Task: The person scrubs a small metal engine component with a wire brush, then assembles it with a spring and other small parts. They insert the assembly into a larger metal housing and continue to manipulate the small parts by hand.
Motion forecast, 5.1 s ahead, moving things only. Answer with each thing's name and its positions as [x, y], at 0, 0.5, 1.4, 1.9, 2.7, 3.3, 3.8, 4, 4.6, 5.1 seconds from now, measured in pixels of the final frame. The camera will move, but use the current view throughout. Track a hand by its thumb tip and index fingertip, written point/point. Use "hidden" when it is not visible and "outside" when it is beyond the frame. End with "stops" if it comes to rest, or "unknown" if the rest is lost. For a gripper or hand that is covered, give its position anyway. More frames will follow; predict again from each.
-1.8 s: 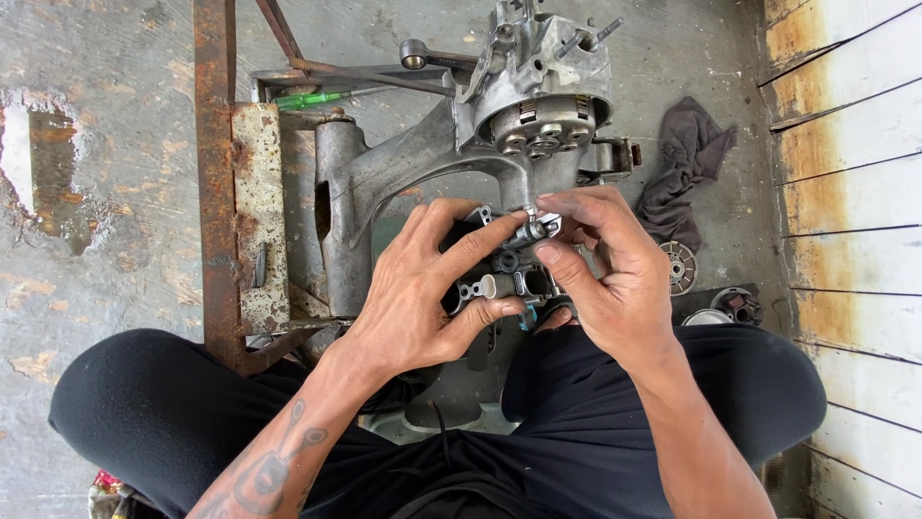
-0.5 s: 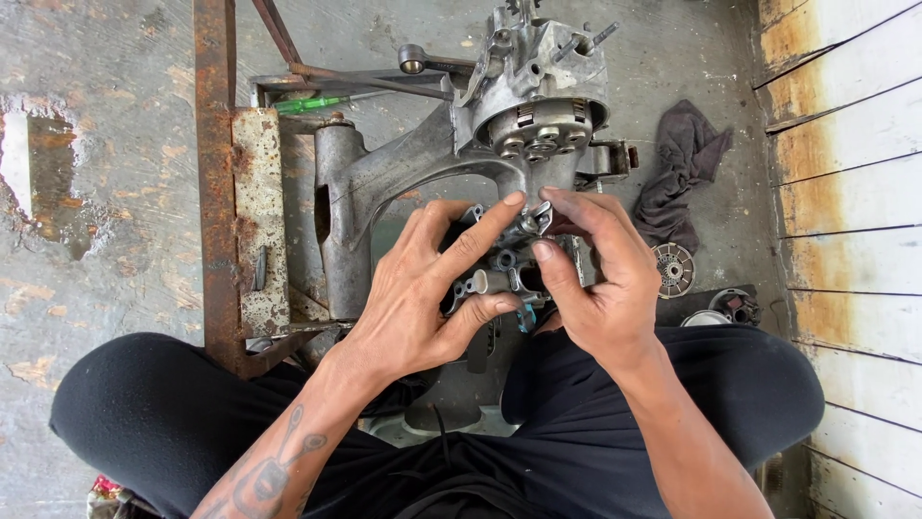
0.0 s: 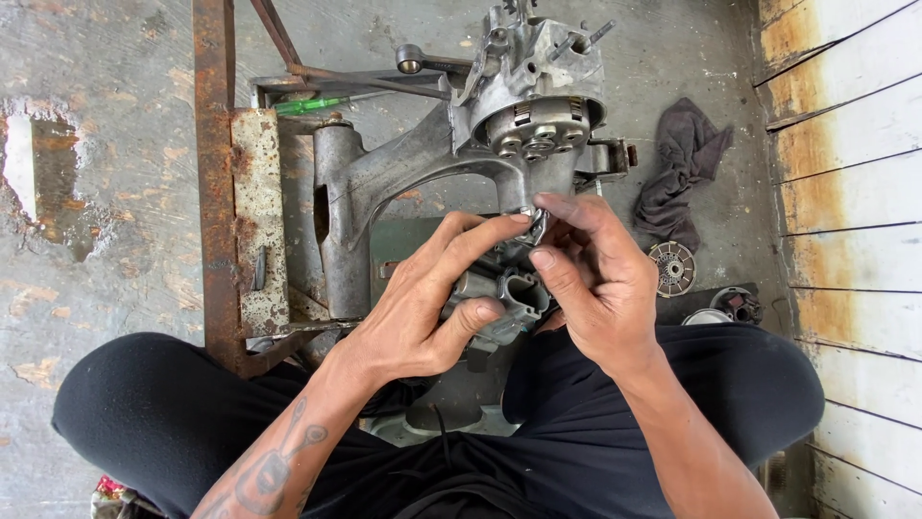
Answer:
grey metal carburetor body: [497, 293] [484, 315] [460, 239] [457, 242] [497, 270] [469, 296] [463, 305] [455, 305] [449, 302] [484, 268]
small spring-loaded plunger with metal bracket: [536, 228] [536, 238] [547, 253] [542, 273] [541, 233] [531, 237] [535, 246] [535, 252] [531, 247] [540, 228]
left hand: [502, 308]/[519, 222] [463, 269]/[530, 222] [491, 257]/[516, 239] [474, 246]/[510, 260] [515, 316]/[521, 229] [486, 286]/[511, 222] [457, 247]/[514, 239] [438, 227]/[510, 239] [434, 220]/[510, 236] [506, 302]/[490, 192]
right hand: [535, 258]/[540, 202] [529, 266]/[556, 225] [546, 278]/[562, 240] [541, 292]/[556, 260] [541, 260]/[560, 219] [536, 252]/[549, 221] [541, 259]/[556, 227] [541, 264]/[545, 230] [539, 265]/[548, 229] [537, 258]/[539, 218]

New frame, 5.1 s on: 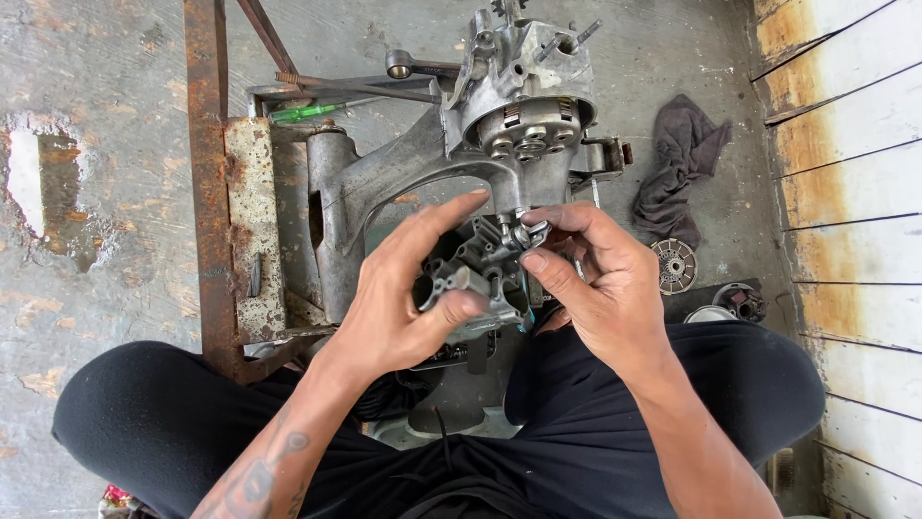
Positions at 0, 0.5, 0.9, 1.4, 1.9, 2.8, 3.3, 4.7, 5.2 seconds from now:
grey metal carburetor body: [471, 274] [463, 270] [446, 260] [455, 262] [475, 272] [481, 273] [491, 305] [480, 307] [474, 313]
small spring-loaded plunger with metal bracket: [529, 232] [538, 250] [546, 273] [539, 271] [527, 252] [523, 231] [525, 231] [507, 217] [505, 223]
left hand: [492, 308]/[477, 198] [514, 333]/[482, 234] [477, 266]/[493, 288] [488, 298]/[468, 244] [515, 311]/[468, 228] [513, 317]/[494, 224] [484, 295]/[507, 217] [442, 265]/[491, 213] [434, 261]/[490, 217]
right hand: [527, 262]/[528, 222] [533, 275]/[535, 231] [543, 295]/[551, 264] [533, 297]/[536, 258] [521, 284]/[528, 237] [524, 255]/[538, 207] [521, 261]/[538, 210] [474, 379]/[519, 238] [477, 361]/[514, 236]

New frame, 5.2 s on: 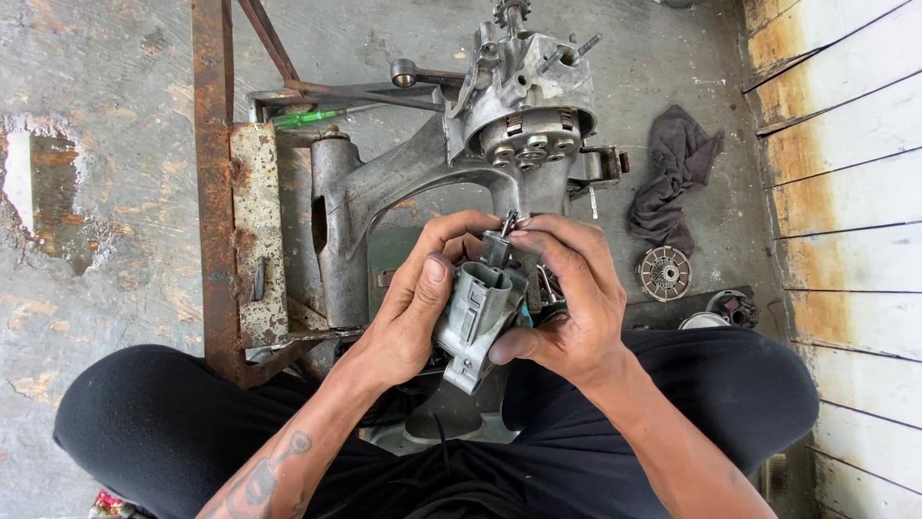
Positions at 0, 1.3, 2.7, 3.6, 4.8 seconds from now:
grey metal carburetor body: [478, 313] [496, 289] [461, 250] hidden hidden
small spring-loaded plunger with metal bracket: [509, 225] [523, 228] [557, 220] [525, 244] [507, 268]
left hand: [440, 261]/[493, 219] [511, 301]/[502, 216] [490, 279]/[475, 228] [429, 299]/[426, 262] [502, 310]/[520, 252]
right hand: [481, 360]/[516, 238] [535, 240]/[526, 221] [577, 209]/[577, 201] [552, 227]/[534, 215] [517, 245]/[517, 238]

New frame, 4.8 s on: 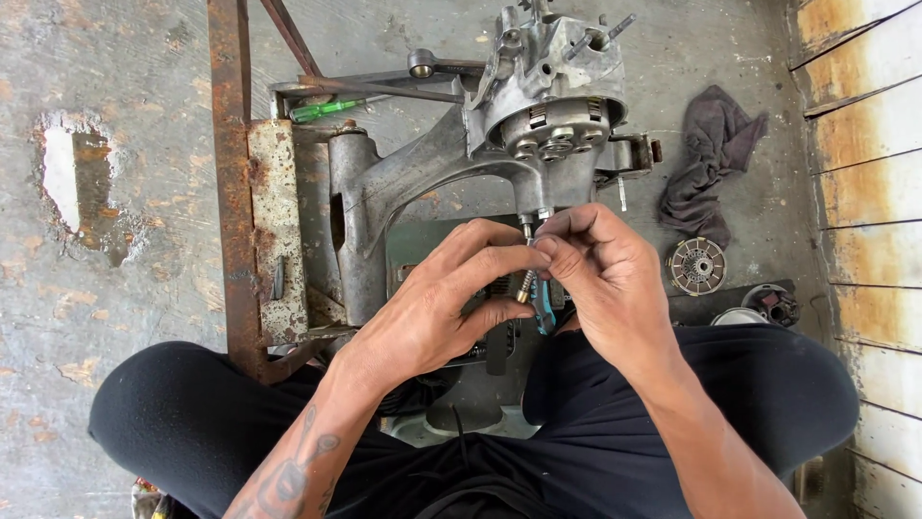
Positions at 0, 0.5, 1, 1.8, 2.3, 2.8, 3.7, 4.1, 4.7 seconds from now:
small spring-loaded plunger with metal bracket: [529, 274] [511, 249] [511, 245] [519, 242] [513, 243] [510, 239] [524, 262] [509, 245] [497, 245]
left hand: [523, 317]/[543, 259] [506, 291]/[519, 231] [510, 292]/[525, 249] [510, 295]/[526, 233] [502, 290]/[513, 243] [512, 274]/[511, 245] [526, 293]/[535, 257] [517, 280]/[518, 235] [508, 286]/[492, 240]
right hand: [540, 249]/[540, 241] [510, 275]/[508, 280] [510, 283]/[515, 287] [516, 273]/[503, 272] [507, 280]/[492, 289] [504, 268]/[485, 290] [546, 248]/[528, 234] [533, 247]/[517, 225] [496, 290]/[513, 231]

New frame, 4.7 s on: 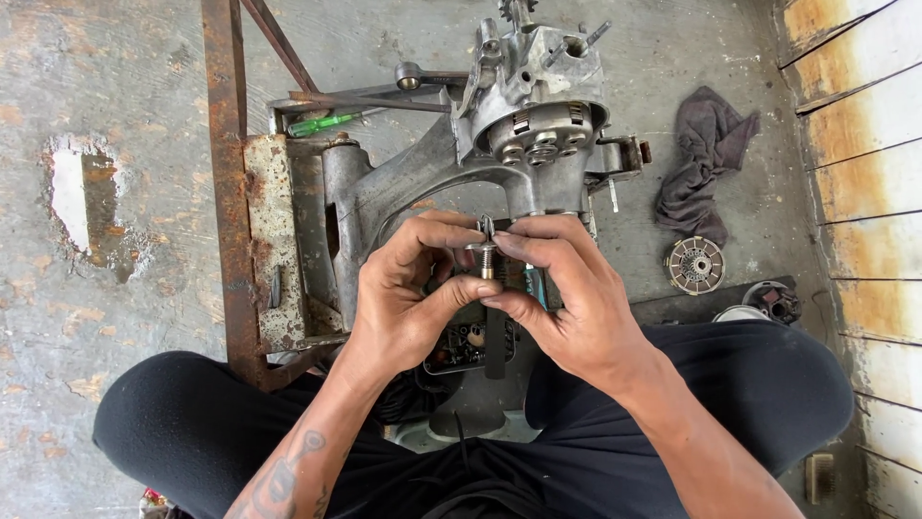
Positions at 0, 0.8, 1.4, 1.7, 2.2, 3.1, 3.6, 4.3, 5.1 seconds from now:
small spring-loaded plunger with metal bracket: [487, 249] [491, 244] [493, 244] [488, 257] [497, 258] [492, 255] [482, 228] [483, 242] [485, 250]
left hand: [499, 288]/[482, 244] [498, 281]/[485, 232] [474, 253]/[486, 223] [475, 258]/[478, 246] [483, 266]/[488, 262] [485, 255]/[488, 251] [486, 244]/[462, 204] [463, 238]/[467, 228] [492, 272]/[494, 245]
right hand: [487, 293]/[501, 235] [494, 284]/[505, 227] [481, 280]/[503, 223] [471, 289]/[498, 239] [482, 283]/[506, 261] [483, 282]/[501, 256] [495, 258]/[492, 251] [495, 252]/[491, 249] [502, 254]/[497, 244]

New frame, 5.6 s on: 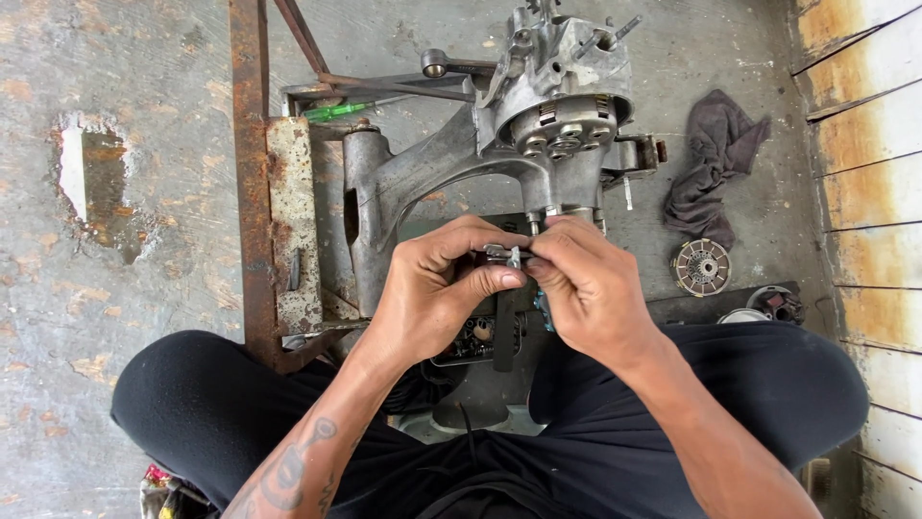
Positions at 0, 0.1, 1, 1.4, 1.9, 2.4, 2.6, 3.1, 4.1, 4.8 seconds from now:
left hand: [527, 277]/[524, 251] [529, 282]/[529, 258] [512, 280]/[509, 242] [513, 274]/[511, 238] [517, 270]/[511, 230] [512, 271]/[506, 234] [514, 272]/[511, 237] [515, 279]/[514, 247] [526, 273]/[523, 242] [525, 282]/[522, 262]
right hand: [522, 259]/[520, 264] [532, 263]/[532, 285] [526, 252]/[516, 265] [526, 254]/[518, 258] [527, 248]/[514, 247] [529, 248]/[518, 241] [528, 249]/[518, 248] [534, 253]/[512, 283] [533, 245]/[520, 271] [532, 257]/[527, 289]

